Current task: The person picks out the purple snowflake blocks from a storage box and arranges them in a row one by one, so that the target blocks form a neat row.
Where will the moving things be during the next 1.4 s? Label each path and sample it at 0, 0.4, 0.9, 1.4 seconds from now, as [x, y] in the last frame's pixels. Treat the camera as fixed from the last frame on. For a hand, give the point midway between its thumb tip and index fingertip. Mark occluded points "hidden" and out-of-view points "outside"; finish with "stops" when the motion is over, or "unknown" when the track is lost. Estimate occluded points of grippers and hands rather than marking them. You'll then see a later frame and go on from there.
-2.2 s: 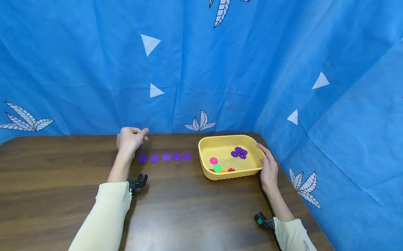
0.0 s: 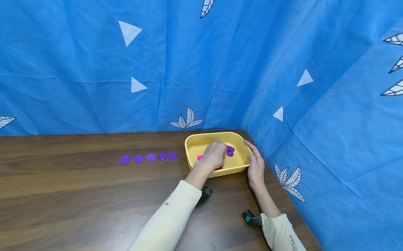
purple snowflake block: hidden hidden [224, 148] [216, 143]
left hand: [222, 162] [225, 164] [226, 150] [218, 139]

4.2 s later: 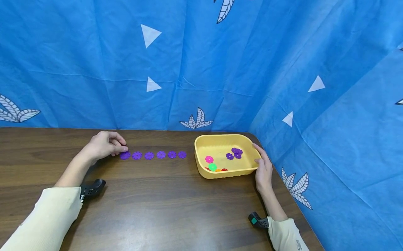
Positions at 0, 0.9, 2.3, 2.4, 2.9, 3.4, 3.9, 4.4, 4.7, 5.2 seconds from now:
purple snowflake block: [229, 156] [229, 156] hidden hidden [231, 154] [232, 154] [233, 155] [234, 155] [237, 152] [217, 149]
left hand: [123, 148] [157, 135] [238, 154] [237, 158] [230, 160] [230, 163] [229, 162] [233, 158] [237, 152] [219, 147]

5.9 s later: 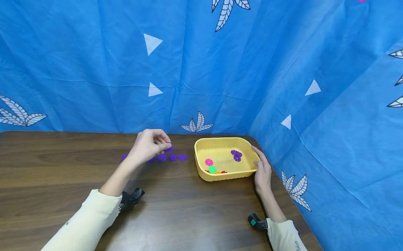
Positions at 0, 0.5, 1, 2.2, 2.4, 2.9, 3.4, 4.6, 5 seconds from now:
purple snowflake block: [169, 148] [134, 148] [116, 155] stops
left hand: [169, 145] [132, 145] [113, 154] [110, 147] [114, 140] [142, 133] [182, 127] [241, 155] [234, 162]

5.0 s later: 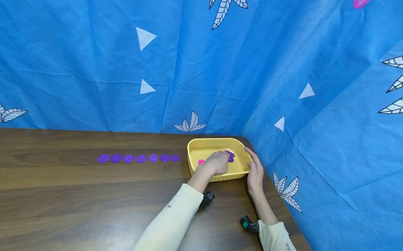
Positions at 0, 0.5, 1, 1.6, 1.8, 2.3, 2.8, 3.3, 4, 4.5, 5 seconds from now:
purple snowflake block: [226, 153] hidden hidden hidden hidden [211, 152] [184, 144] [155, 144] [103, 149] [89, 158] [91, 159]
left hand: [228, 163] [221, 165] [221, 163] [221, 161] [220, 157] [210, 150] [184, 140] [154, 140] [103, 145] [87, 155] [87, 151]

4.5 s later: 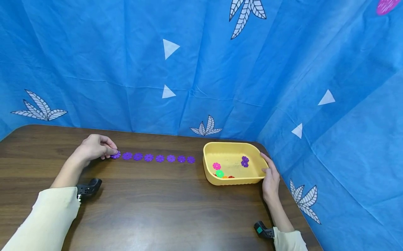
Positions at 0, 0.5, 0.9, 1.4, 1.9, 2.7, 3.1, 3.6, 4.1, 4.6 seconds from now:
left hand: [114, 152] [114, 149] [112, 142] [131, 127] [162, 128] [216, 139] [244, 150] [246, 163] [245, 172] [236, 172]

